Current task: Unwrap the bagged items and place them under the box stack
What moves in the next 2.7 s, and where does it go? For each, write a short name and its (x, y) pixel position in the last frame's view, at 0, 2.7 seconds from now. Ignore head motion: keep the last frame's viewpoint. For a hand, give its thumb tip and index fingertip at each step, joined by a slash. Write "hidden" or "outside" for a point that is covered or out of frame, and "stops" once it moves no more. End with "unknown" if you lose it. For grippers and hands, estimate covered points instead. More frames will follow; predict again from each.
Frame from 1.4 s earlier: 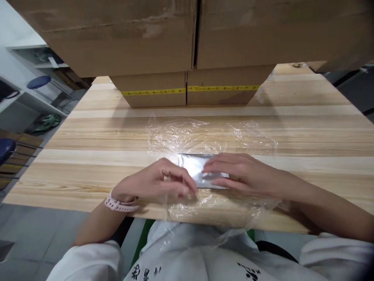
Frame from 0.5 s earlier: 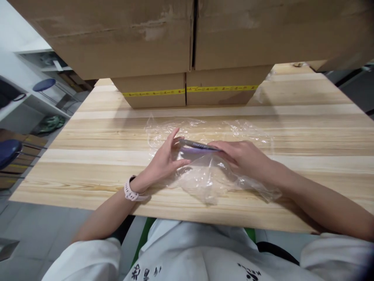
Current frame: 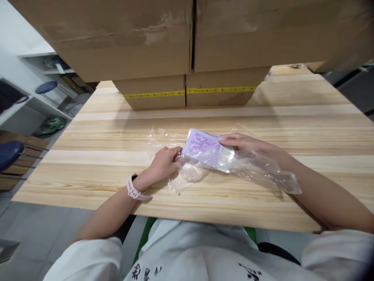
purple and silver foil pouch: (207, 151) (261, 82)
clear plastic wrap sheet: (222, 162) (268, 88)
left hand: (182, 160)/(181, 162) (284, 79)/(264, 81)
right hand: (217, 141)/(211, 144) (277, 76)/(273, 75)

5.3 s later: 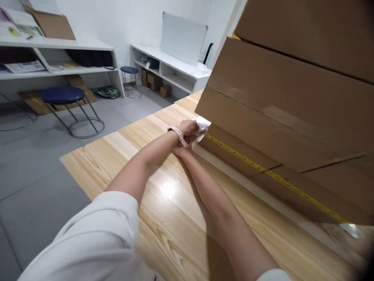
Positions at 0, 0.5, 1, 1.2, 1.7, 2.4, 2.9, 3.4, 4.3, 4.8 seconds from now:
green and silver foil pouch: hidden (213, 194) (326, 265) (325, 260) (282, 216) (239, 206) (242, 207) (247, 225) (259, 219) (247, 238)
gold foil stick packet: hidden hidden hidden hidden hidden (240, 206) (242, 207) (246, 224) hidden hidden
clear plastic wrap sheet: hidden (211, 190) (315, 253) (315, 249) (284, 214) (263, 216) (257, 212) (244, 221) (255, 218) (241, 233)
crumpled clear plastic wrap sheet: hidden (213, 221) outside outside outside (334, 278) outside stops

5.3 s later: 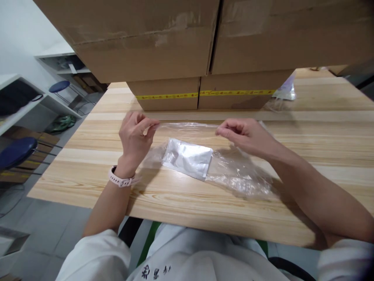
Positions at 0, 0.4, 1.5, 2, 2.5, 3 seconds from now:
green and silver foil pouch: (188, 158) (188, 158) (191, 191) (194, 192) (194, 192) (182, 191)
gold foil stick packet: hidden hidden (195, 172) (194, 172) (193, 174) (181, 173)
clear plastic wrap sheet: (198, 155) (203, 157) (203, 157) (203, 157) (203, 162) (207, 174)
left hand: (156, 122)/(158, 124) (143, 118)/(142, 106) (188, 186)/(185, 181) (184, 179)/(186, 165) (180, 202)/(171, 202) (178, 175)/(187, 157)
right hand: (217, 130)/(220, 139) (238, 113)/(238, 110) (212, 200)/(207, 194) (210, 173)/(215, 175) (220, 194)/(225, 202) (199, 206)/(187, 184)

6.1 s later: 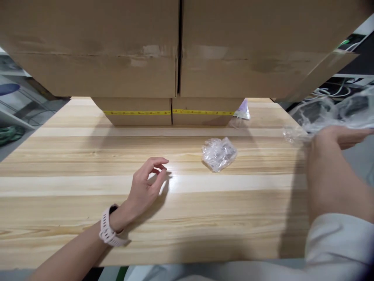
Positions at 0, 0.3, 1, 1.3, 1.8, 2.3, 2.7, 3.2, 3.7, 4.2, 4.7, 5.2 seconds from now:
crumpled clear plastic wrap sheet: (219, 154) (219, 154) (219, 154) (211, 163) (166, 175) (182, 174) (176, 164) (178, 165) (178, 172) (181, 172) (185, 188) (191, 177)
small dark brown snack packet: hidden hidden hidden hidden hidden hidden (182, 161) (184, 163) (186, 172) (187, 172) (190, 191) (191, 193)
small clear and silver snack packet: hidden hidden hidden hidden hidden hidden (165, 164) (170, 166) (167, 173) (170, 173) (168, 189) (170, 193)
left hand: (165, 169)/(168, 164) (167, 170)/(170, 165) (172, 174)/(175, 170) (176, 177)/(177, 168) (165, 167)/(162, 166) (172, 176)/(171, 160) (137, 155)/(125, 146) (170, 176)/(171, 164) (154, 161)/(156, 156) (161, 167)/(160, 171) (143, 166)/(145, 162) (183, 196)/(191, 182)

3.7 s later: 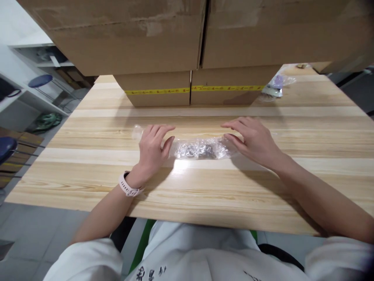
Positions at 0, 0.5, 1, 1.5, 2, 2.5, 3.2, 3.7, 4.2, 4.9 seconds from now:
crumpled clear plastic wrap sheet: (198, 148) (199, 149) (207, 158) (210, 154) (214, 150) (213, 149) (209, 164) (209, 164) (209, 164) (203, 143)
small dark brown snack packet: (205, 149) (206, 150) (210, 164) (210, 169) (213, 176) (212, 177) (213, 177) (217, 180) (268, 263) (208, 166)
small clear and silver snack packet: (186, 149) (189, 150) (190, 160) (191, 165) (192, 169) (192, 172) (191, 175) (190, 177) (188, 174) (197, 166)
left hand: (174, 137)/(176, 132) (180, 144)/(179, 148) (167, 138)/(169, 133) (201, 171)/(209, 158) (211, 187)/(208, 182) (190, 158)/(186, 162) (192, 185)/(193, 170) (179, 180)/(190, 172) (187, 182)/(183, 174) (198, 171)/(201, 158)
right hand: (224, 136)/(220, 130) (220, 140)/(222, 145) (235, 130)/(235, 136) (240, 117)/(242, 123) (252, 114)/(252, 106) (225, 170)/(234, 175) (216, 184)/(220, 177) (223, 185)/(220, 182) (266, 269)/(263, 268) (209, 172)/(202, 171)

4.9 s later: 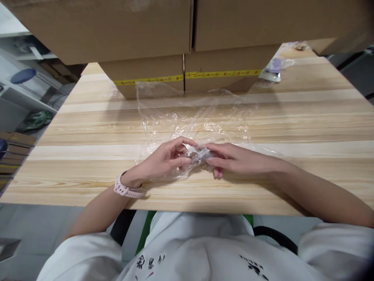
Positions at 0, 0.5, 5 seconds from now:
left hand: (194, 161)/(197, 149) (193, 169)/(195, 136) (155, 122)/(155, 122)
right hand: (205, 161)/(199, 162) (204, 159)/(199, 153) (169, 142)/(161, 137)

